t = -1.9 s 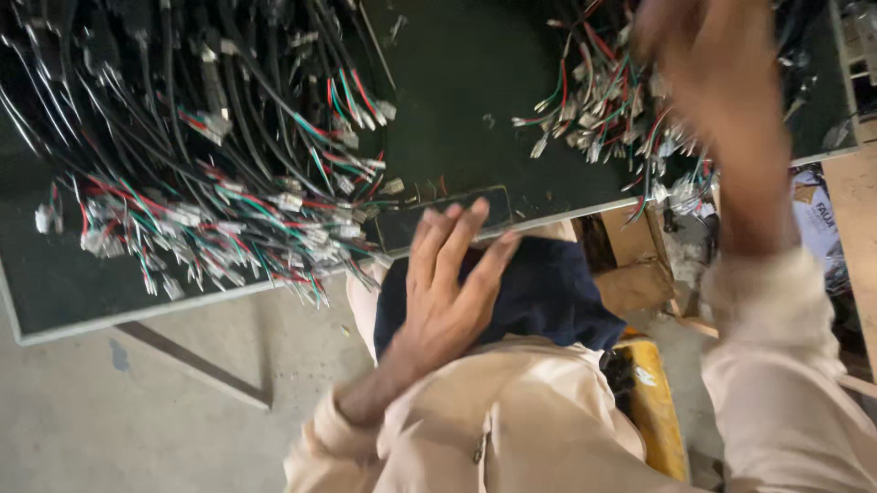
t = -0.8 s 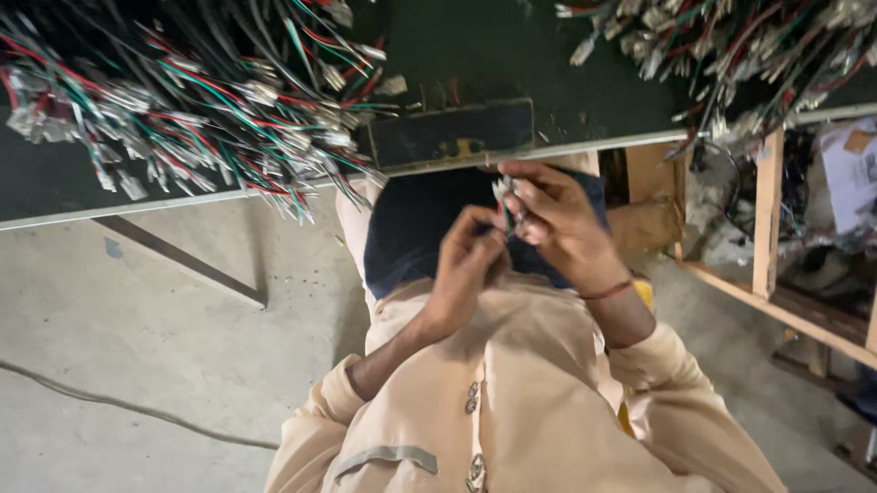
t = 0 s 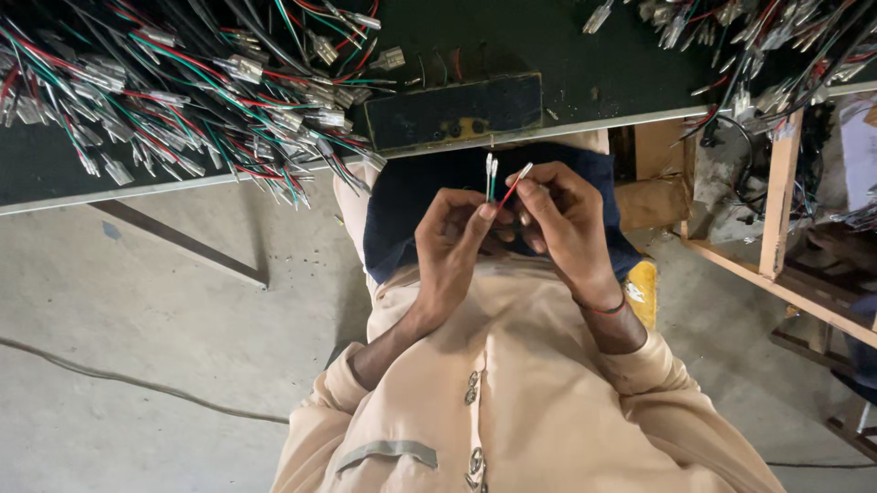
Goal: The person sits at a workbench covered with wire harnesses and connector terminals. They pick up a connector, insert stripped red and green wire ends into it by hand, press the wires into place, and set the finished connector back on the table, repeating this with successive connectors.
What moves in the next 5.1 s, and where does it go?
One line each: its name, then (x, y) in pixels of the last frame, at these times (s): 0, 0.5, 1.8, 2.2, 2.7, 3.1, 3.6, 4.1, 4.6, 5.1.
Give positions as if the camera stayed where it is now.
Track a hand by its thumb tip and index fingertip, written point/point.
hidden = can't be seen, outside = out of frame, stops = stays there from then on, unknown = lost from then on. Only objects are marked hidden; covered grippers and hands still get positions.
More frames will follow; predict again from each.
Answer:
black cable harness with coloured wires: (496, 205) (483, 204) (498, 211) (500, 222) (491, 223) (488, 220) (491, 215) (491, 211) (485, 206) (484, 207)
left hand: (491, 210)/(489, 205) (467, 195)/(472, 183) (478, 182)/(473, 184) (482, 190)/(478, 189) (477, 189)/(473, 188) (474, 186)/(470, 183) (472, 180)/(470, 178) (477, 171)/(475, 180) (472, 167)/(465, 176) (472, 170)/(464, 177)
right hand: (524, 190)/(514, 187) (526, 192)/(510, 170) (519, 157)/(512, 163) (513, 167)/(509, 174) (511, 165)/(503, 171) (508, 167)/(501, 173) (511, 154)/(505, 162) (509, 148)/(502, 158) (504, 150)/(495, 160) (502, 151)/(491, 162)

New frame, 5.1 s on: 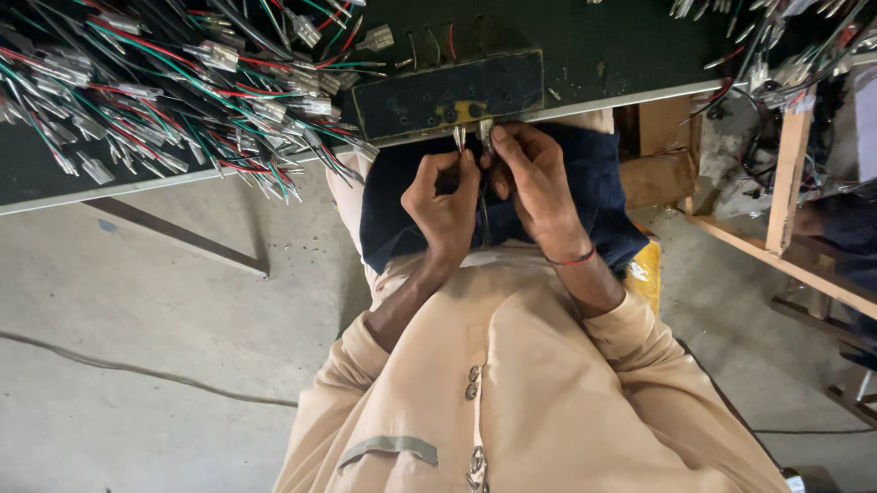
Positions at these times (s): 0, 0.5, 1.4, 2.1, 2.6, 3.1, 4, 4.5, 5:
left hand: (470, 153)/(462, 160) (467, 155)/(459, 165) (473, 141)/(465, 148) (463, 152)/(455, 158) (467, 148)/(460, 156) (467, 146)/(460, 145) (448, 164)/(444, 161) (451, 161)/(449, 161) (451, 154)/(447, 153)
right hand: (501, 131)/(490, 143) (500, 133)/(491, 143) (500, 134)/(488, 145) (495, 133)/(484, 144) (495, 134)/(486, 148) (475, 153)/(469, 156) (467, 156)/(462, 151) stops

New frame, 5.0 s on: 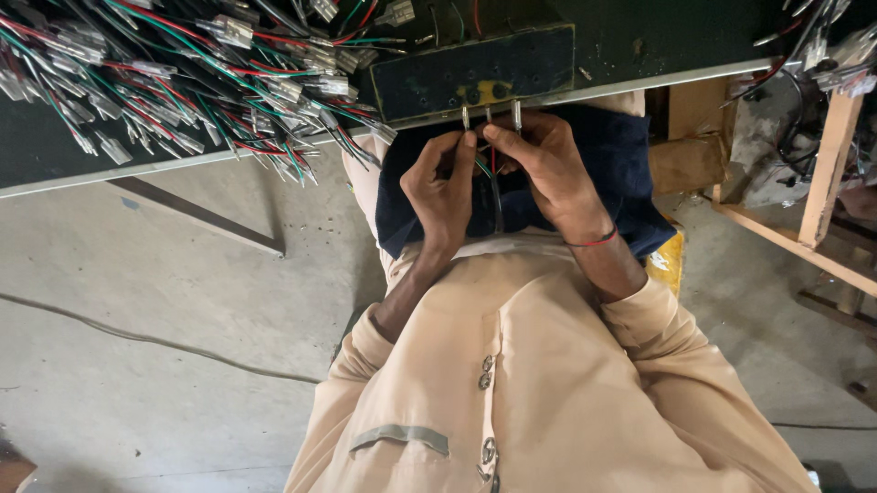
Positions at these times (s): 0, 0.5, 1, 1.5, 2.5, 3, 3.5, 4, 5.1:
black cable harness with coloured wires: (495, 179) (490, 178) (492, 178) (488, 177) (469, 175) (467, 176) (468, 178) (470, 190) (469, 175)
small keys on a ring: hidden hidden hidden hidden hidden hidden outside (605, 176) (585, 157)
left hand: (471, 135)/(466, 134) (452, 143)/(456, 148) (457, 143)/(459, 144) (454, 133)/(458, 137) (600, 189)/(595, 159) (589, 214)/(580, 198) (587, 194)/(568, 181) (583, 214)/(578, 197) (584, 203)/(579, 189)
right hand: (492, 132)/(485, 128) (492, 132)/(485, 126) (495, 133)/(487, 128) (495, 194)/(466, 170) (635, 187)/(633, 161) (616, 204)/(622, 193) outside (616, 188)/(617, 132) (605, 173)/(600, 130)

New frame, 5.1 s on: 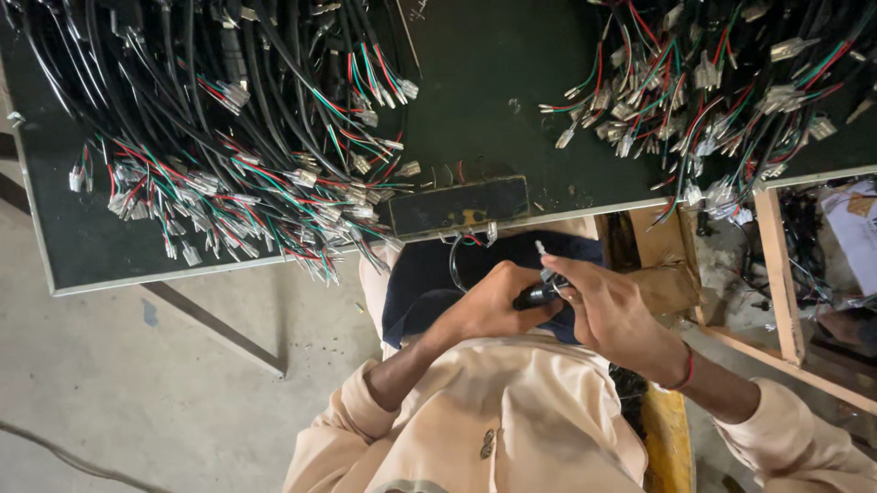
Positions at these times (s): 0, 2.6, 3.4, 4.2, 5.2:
left hand: (557, 311)/(553, 300) (509, 254)/(521, 223) (514, 304)/(531, 297) (485, 278)/(491, 291) (505, 290)/(506, 282)
right hand: (569, 286)/(558, 252) (725, 65)/(746, 28) (555, 246)/(552, 240) (530, 255)/(523, 267) (525, 255)/(515, 251)

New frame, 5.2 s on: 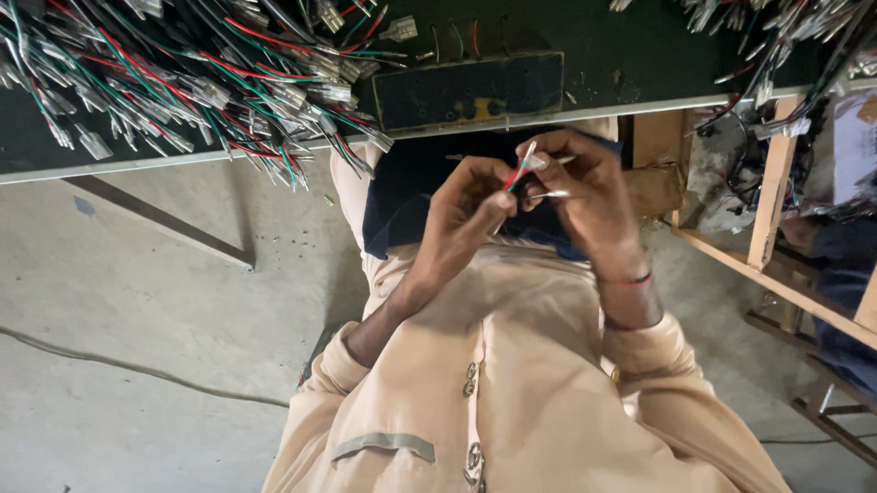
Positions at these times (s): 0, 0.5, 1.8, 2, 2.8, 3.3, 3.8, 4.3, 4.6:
black cable harness with coloured wires: (513, 192) (519, 194) (493, 188) (478, 195) (491, 199) (500, 199) (497, 194) (487, 192) (489, 193)
left hand: (506, 192)/(507, 182) (509, 185)/(509, 186) (488, 186)/(495, 174) (469, 181)/(478, 176) (474, 175)/(476, 176) (491, 167)/(482, 187) (488, 166)/(484, 175) (481, 169)/(477, 158) (481, 169)/(477, 164)
right hand: (536, 151)/(523, 144) (555, 197)/(508, 173) (519, 164)/(522, 162) (528, 178)/(514, 157) (514, 129)/(507, 141) (513, 136)/(503, 146) (506, 139)/(496, 147) (488, 155)/(480, 157) (490, 154)/(482, 155)

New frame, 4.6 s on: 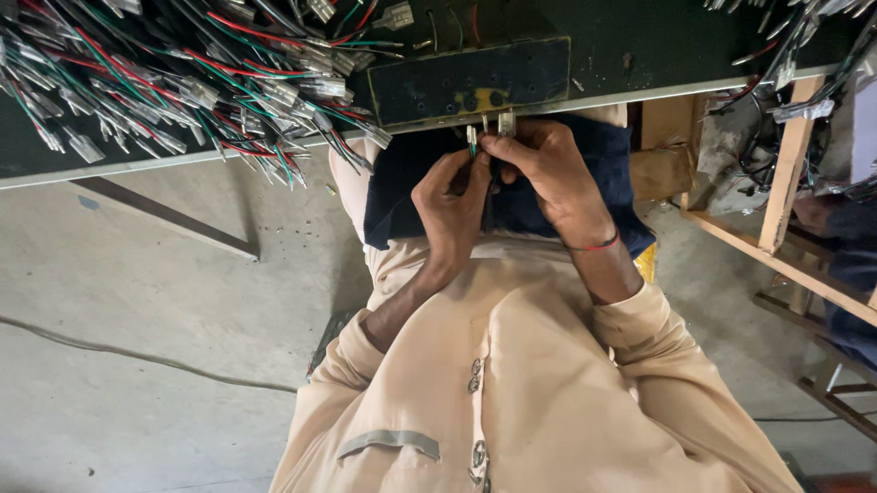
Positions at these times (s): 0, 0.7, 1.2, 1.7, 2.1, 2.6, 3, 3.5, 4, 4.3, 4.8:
left hand: (482, 157)/(478, 152) (473, 143)/(480, 148) (482, 157)/(485, 153) (480, 150)/(485, 154) (477, 141)/(483, 146) (482, 149)/(487, 158) (482, 150)/(486, 159) (480, 135)/(483, 150) (484, 143)/(488, 157) (479, 133)/(483, 147) (475, 137)/(488, 146)
right hand: (491, 141)/(484, 142) (488, 137)/(480, 137) (492, 145)/(487, 151) (491, 136)/(485, 138) (492, 133)/(485, 137) (491, 139)/(487, 146) (490, 126)/(484, 132) (491, 129)/(487, 140) (493, 123)/(483, 132) (495, 126)/(487, 134) (496, 133)/(485, 138)

